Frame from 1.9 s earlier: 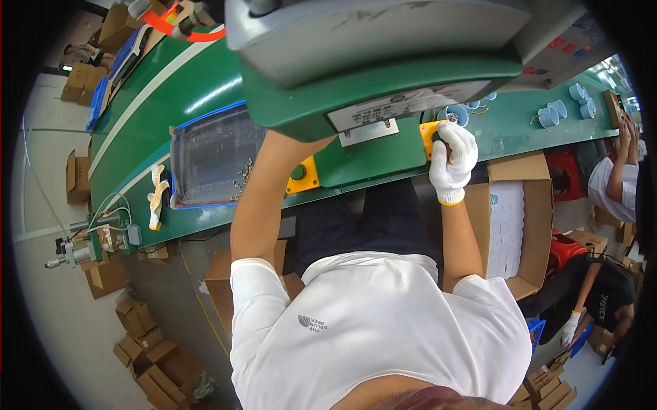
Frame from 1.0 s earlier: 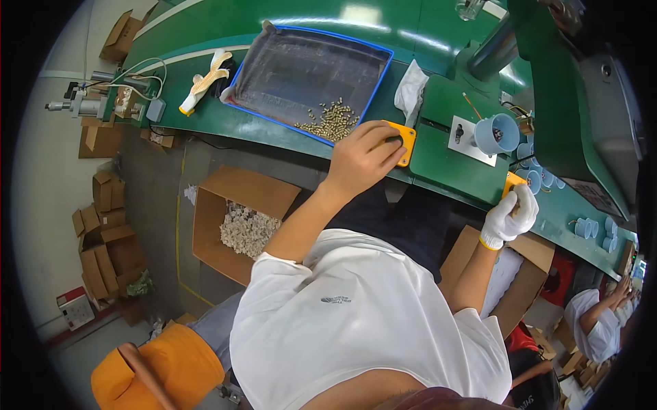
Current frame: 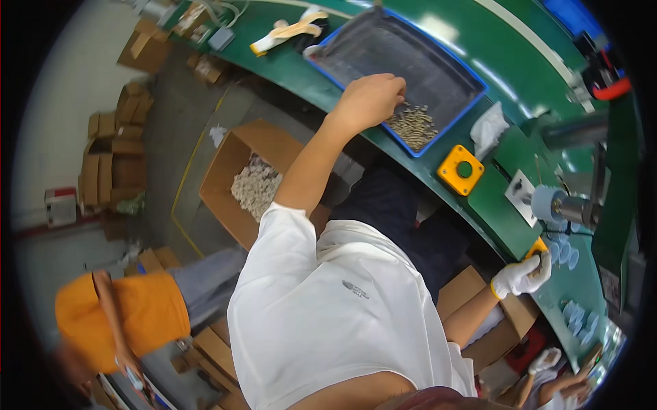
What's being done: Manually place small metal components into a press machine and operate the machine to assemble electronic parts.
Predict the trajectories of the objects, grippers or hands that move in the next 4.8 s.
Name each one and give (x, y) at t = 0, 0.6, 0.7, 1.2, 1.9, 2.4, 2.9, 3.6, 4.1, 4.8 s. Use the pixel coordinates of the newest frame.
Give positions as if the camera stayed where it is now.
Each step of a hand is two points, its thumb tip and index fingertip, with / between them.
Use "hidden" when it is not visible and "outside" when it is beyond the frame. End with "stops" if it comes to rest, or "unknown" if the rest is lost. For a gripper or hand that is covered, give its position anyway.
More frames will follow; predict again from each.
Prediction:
light blue plastic lamp cup with wire: hidden hidden hidden hidden (579, 258) (540, 216) hidden hidden hidden hidden
left hand: (400, 101)/(398, 96) (481, 172)/(483, 167) (486, 177)/(490, 172) (467, 157)/(469, 152) (453, 144)/(454, 140) (472, 160)/(471, 154) (471, 163)/(473, 158) (470, 157)/(465, 153) (475, 165)/(478, 158) (473, 152)/(474, 147)
right hand: (538, 258)/(547, 253) (535, 235)/(558, 233) (528, 210)/(560, 204) (593, 214)/(598, 210) (569, 255)/(575, 261) (524, 198)/(557, 199) (513, 196)/(528, 201) (530, 250)/(542, 248) (531, 251)/(539, 246) (534, 269)/(546, 265)

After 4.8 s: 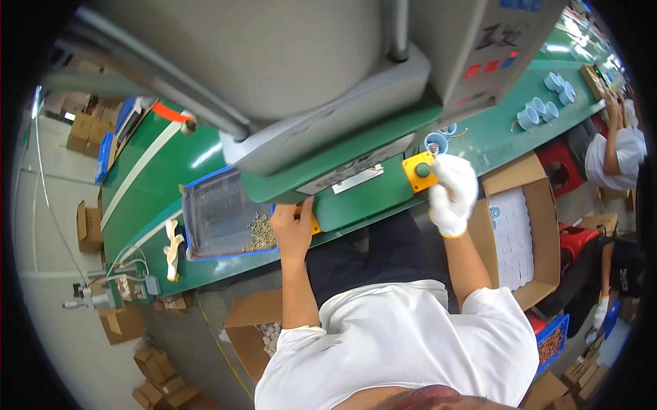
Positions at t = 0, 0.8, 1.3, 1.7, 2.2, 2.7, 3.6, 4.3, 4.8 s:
left hand: (306, 195)/(303, 192) (310, 190)/(306, 186) (349, 153)/(334, 144) (333, 159)/(327, 151) (287, 226)/(285, 222) (264, 210)/(264, 203) (271, 228)/(269, 223) stops
right hand: (436, 182)/(434, 168) (497, 379)/(517, 377) (476, 207)/(492, 178) (420, 184)/(427, 169) (412, 182)/(425, 172) (420, 178)/(428, 159) (346, 182)/(350, 135) (424, 59)/(426, 51) (466, 143)/(470, 138)

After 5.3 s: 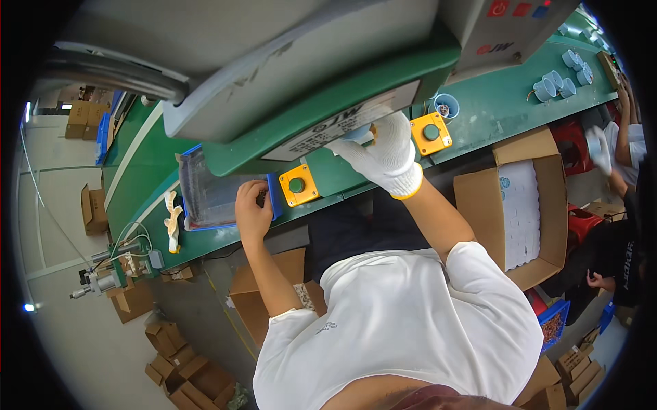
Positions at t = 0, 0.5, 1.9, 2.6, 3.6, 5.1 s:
left hand: (267, 193)/(265, 187) (268, 192)/(266, 187) (300, 147)/(299, 138) (312, 152)/(308, 147) (315, 126)/(306, 118) (258, 192)/(254, 192)
right hand: (328, 145)/(342, 117) (326, 142)/(339, 115) (431, 133)/(429, 121) (429, 133)/(428, 123) (432, 135)/(435, 130) (428, 141)/(429, 130)

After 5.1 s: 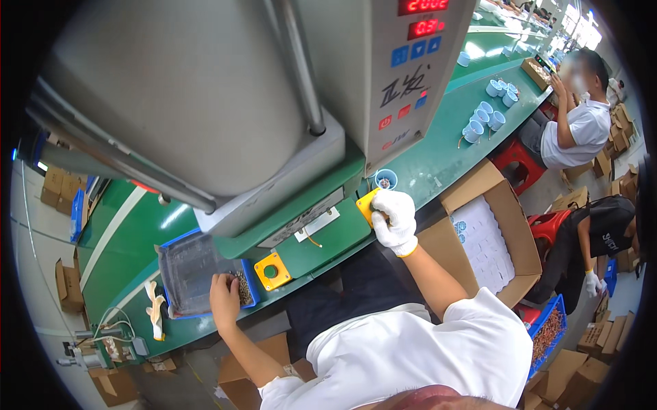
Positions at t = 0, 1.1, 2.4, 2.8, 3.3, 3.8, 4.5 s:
light blue plastic lamp cup with wire: hidden (364, 143) (312, 212) (315, 216) hidden hidden hidden
left hand: (236, 282)/(232, 282) (239, 281)/(236, 279) (233, 281)/(229, 275) (234, 281)/(231, 277) (273, 271)/(272, 266) (271, 274)/(269, 271) (278, 247)/(273, 247)
right hand: (377, 214)/(375, 205) (367, 109)/(364, 104) (303, 226)/(307, 196) (300, 222)/(301, 192) (310, 224)/(309, 201) (371, 213)/(370, 202) (376, 212)/(376, 202)

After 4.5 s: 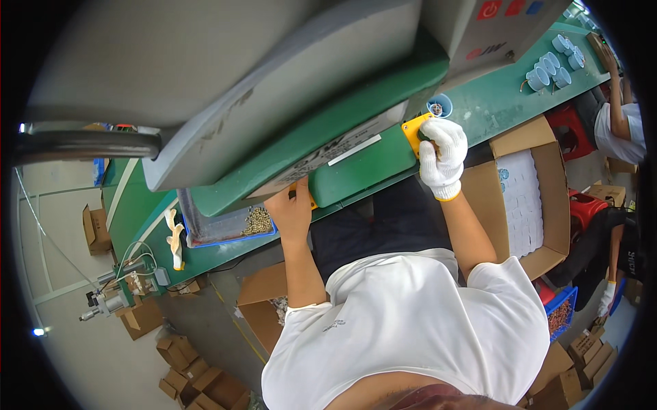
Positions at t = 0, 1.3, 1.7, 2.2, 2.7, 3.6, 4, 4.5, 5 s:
light blue plastic lamp cup with wire: hidden hidden hidden (359, 113) (359, 113) (350, 140) (398, 109) hidden hidden
light blue plastic lamp cup with wire: (439, 107) (439, 107) (439, 107) (439, 107) (439, 107) (439, 107) (439, 107) (439, 107) (429, 123)
left hand: (303, 170)/(298, 169) (302, 125)/(296, 110) (298, 140)/(290, 124) (306, 192)/(297, 194) (252, 192)/(250, 188) (312, 171)/(310, 168) (307, 174)/(307, 175) (306, 173)/(306, 176) (306, 170)/(306, 170)
right hand: (423, 141)/(425, 129) (427, 139)/(424, 129) (428, 138)/(426, 127) (432, 137)/(426, 128) (439, 131)/(437, 117) (355, 153)/(370, 102) (380, 114)/(400, 92) (429, 38)/(427, 27) (417, 144)/(435, 109)

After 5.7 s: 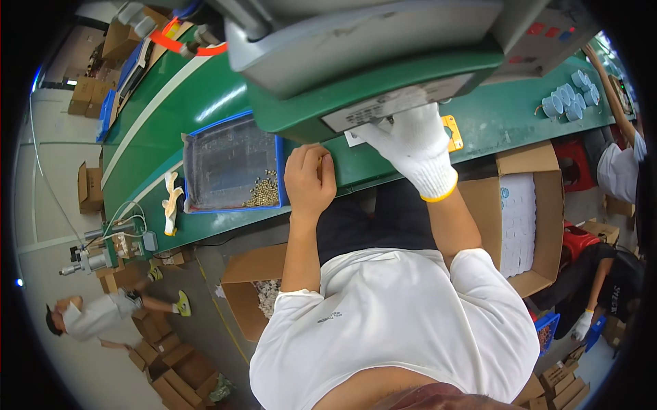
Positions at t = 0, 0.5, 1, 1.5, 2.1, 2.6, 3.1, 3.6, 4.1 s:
left hand: (326, 155)/(325, 154) (314, 187)/(314, 185) (316, 170)/(314, 169) (330, 146)/(328, 145) (327, 142)/(323, 136) (356, 117)/(352, 79) (361, 107)/(359, 92) (322, 173)/(312, 174) (269, 178)/(262, 170)
right hand: (357, 122)/(372, 100) (445, 135)/(442, 124) (467, 131)/(467, 114) (454, 132)/(453, 117) (445, 130)/(447, 118) (445, 131)/(445, 120) (447, 132)/(447, 121) (447, 146)/(446, 136) (444, 141)/(448, 126)

